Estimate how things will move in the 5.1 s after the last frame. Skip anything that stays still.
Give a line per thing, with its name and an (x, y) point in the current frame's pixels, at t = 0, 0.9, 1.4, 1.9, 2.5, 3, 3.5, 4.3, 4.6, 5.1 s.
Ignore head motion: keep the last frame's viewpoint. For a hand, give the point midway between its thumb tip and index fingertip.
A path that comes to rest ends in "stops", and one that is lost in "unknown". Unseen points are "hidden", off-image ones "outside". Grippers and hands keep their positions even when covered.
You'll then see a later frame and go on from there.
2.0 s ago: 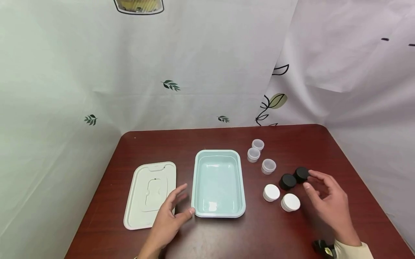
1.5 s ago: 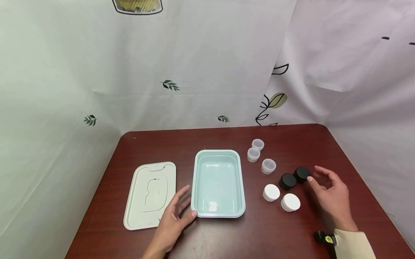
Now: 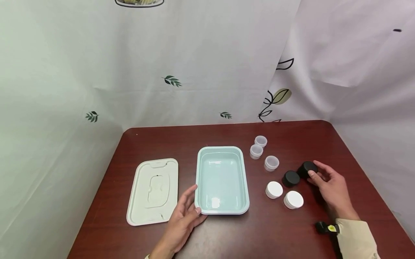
small black jar: (307, 170) (268, 146) (232, 150) (212, 157) (208, 162) stops
right hand: (313, 167) (270, 143) (231, 148) (211, 155) (205, 161) (206, 163) (209, 160) (274, 161) (289, 168) (297, 173)

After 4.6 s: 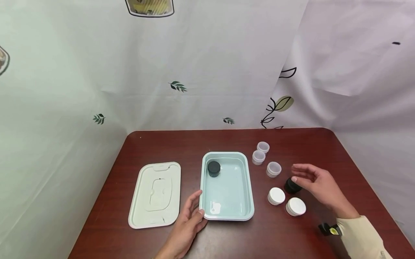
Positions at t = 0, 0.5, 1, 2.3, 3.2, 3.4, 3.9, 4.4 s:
small black jar: (292, 186) (292, 186) (291, 185) (269, 161) (219, 176) (217, 178) (214, 181) (214, 180)
right hand: (292, 173) (299, 179) (294, 183) (270, 161) (215, 177) (213, 179) stops

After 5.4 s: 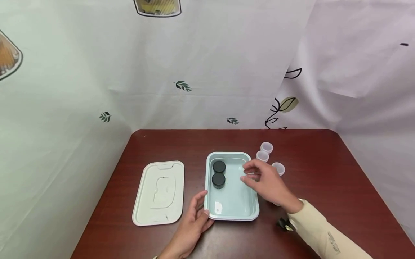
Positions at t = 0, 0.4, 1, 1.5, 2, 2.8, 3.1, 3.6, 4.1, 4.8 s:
small white jar: (300, 205) (300, 205) (300, 205) (299, 207) (298, 208) (282, 174) (257, 176) (232, 185) (225, 189) (221, 192)
right hand: (240, 176) (282, 182) (303, 194) (299, 205) (298, 208) (281, 175) (254, 177) (229, 187) (220, 191) (218, 193)

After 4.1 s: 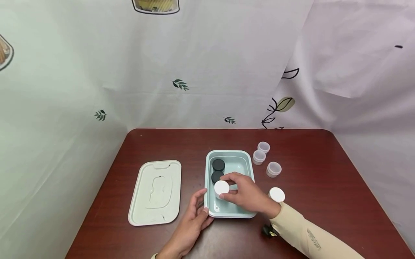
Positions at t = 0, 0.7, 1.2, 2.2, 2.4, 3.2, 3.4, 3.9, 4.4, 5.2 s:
small white jar: (276, 196) (276, 196) (276, 196) (276, 196) (276, 196) (276, 196) (276, 196) (278, 189) (273, 180) (246, 181)
right hand: (218, 191) (215, 192) (215, 192) (256, 175) (270, 178) (274, 196) (274, 197) (277, 189) (272, 178) (242, 184)

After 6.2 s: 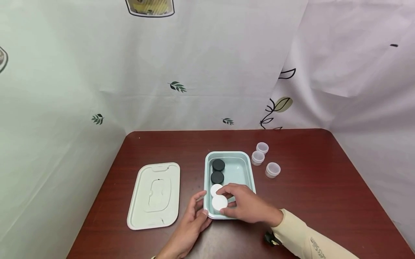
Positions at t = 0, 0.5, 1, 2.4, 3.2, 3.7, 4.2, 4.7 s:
right hand: (216, 206) (215, 206) (215, 209) (252, 165) (278, 164) (274, 169) (273, 170) (271, 163)

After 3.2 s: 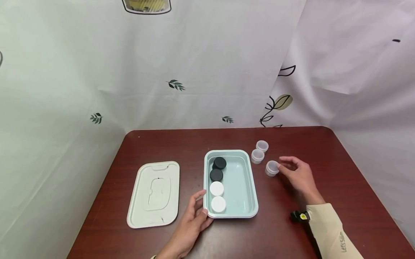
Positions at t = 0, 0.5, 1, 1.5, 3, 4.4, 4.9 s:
small translucent plastic jar: (272, 168) (273, 168) (273, 168) (270, 162) (232, 161) (231, 165) (232, 167)
right hand: (277, 162) (274, 167) (273, 168) (271, 161) (230, 162) (230, 167) (241, 152)

